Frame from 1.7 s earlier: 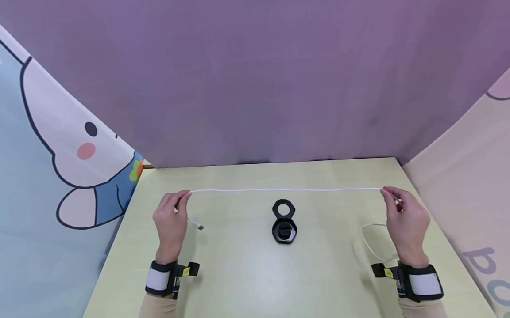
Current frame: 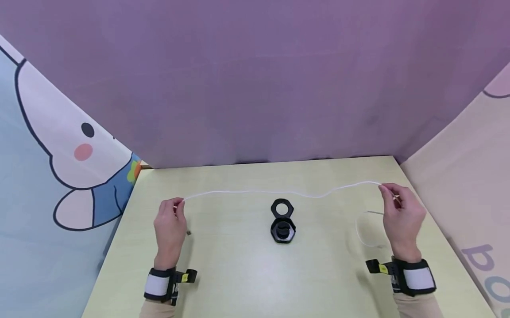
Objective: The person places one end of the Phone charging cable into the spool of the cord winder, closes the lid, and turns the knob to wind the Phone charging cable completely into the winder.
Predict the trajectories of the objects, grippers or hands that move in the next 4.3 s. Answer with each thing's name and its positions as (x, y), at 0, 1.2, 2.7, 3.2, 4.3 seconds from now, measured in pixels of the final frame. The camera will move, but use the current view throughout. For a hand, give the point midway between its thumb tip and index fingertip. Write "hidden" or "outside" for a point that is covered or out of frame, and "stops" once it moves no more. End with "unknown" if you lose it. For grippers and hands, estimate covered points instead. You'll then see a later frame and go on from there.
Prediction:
white phone charging cable: (299, 193) (276, 214) (278, 246) (260, 236) (248, 217)
left hand: (181, 202) (206, 229) (275, 211) (259, 206) (230, 200)
right hand: (383, 187) (318, 199) (277, 212) (283, 208) (308, 198)

